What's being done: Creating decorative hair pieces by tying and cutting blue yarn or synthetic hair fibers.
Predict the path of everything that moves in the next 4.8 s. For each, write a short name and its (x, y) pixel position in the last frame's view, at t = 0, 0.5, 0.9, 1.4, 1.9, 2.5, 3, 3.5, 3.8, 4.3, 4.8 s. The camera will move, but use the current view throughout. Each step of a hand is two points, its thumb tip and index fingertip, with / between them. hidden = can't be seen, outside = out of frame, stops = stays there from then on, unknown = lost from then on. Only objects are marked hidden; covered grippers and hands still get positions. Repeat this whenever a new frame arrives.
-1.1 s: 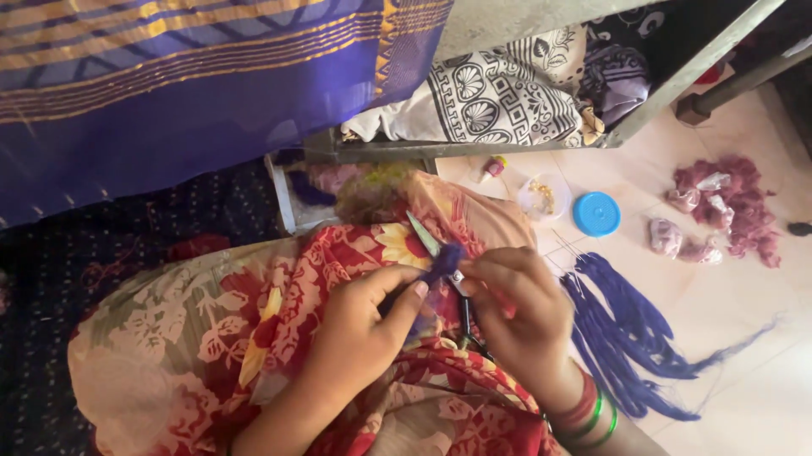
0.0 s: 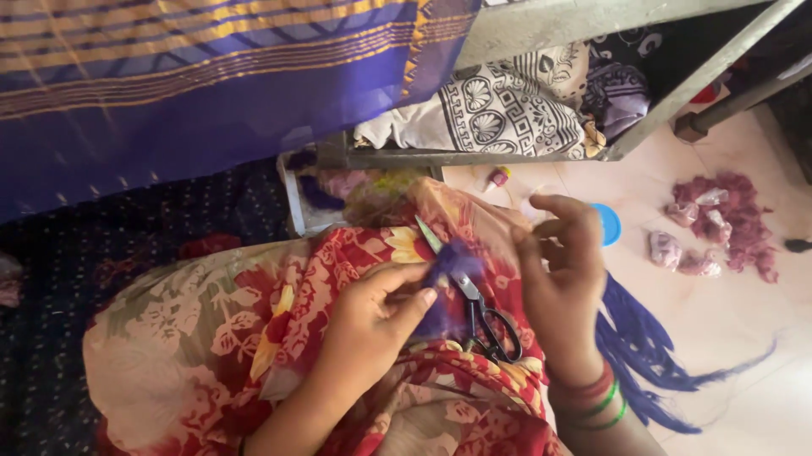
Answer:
fluffy blue fiber clump: (447, 272) (429, 270) (433, 275) (409, 274) (386, 264) (390, 295) (426, 309) (400, 309) (396, 337) (395, 309) (398, 302)
left hand: (432, 296)/(434, 271) (425, 297)/(422, 289) (400, 294)/(407, 290) (386, 282)/(399, 275) (332, 260)/(348, 255) (287, 262)/(249, 207) (396, 305)/(395, 302) (381, 312)/(396, 315) (371, 295)/(385, 295) (377, 304)/(376, 284) (384, 309)/(387, 274)
right hand: (512, 239)/(526, 210) (437, 295)/(436, 293) (509, 240)/(513, 241) (401, 320)/(411, 279) (517, 263)/(515, 256) (409, 299)/(414, 264) (459, 285)/(457, 267) (454, 281)/(437, 291) (417, 325)/(405, 308) (412, 314)/(407, 294) (414, 315)/(413, 302)

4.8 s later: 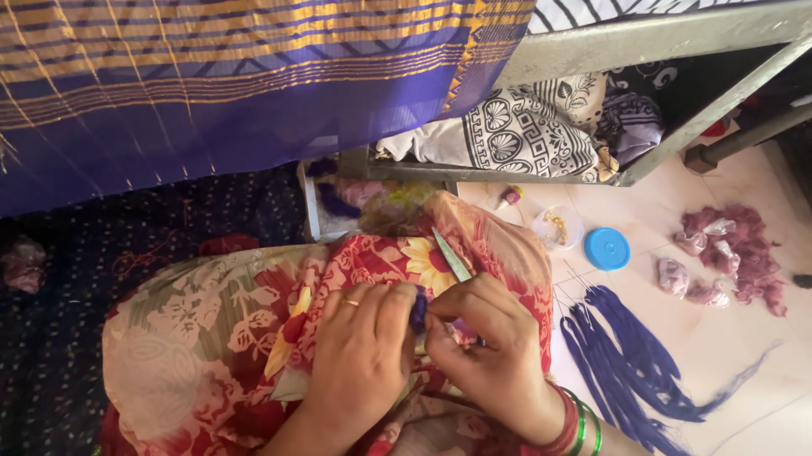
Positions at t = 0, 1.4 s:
fluffy blue fiber clump: (419, 312) (405, 286)
left hand: (404, 318)/(409, 284) (408, 316)/(401, 301)
right hand: (433, 325)/(434, 312) (438, 300)/(437, 294)

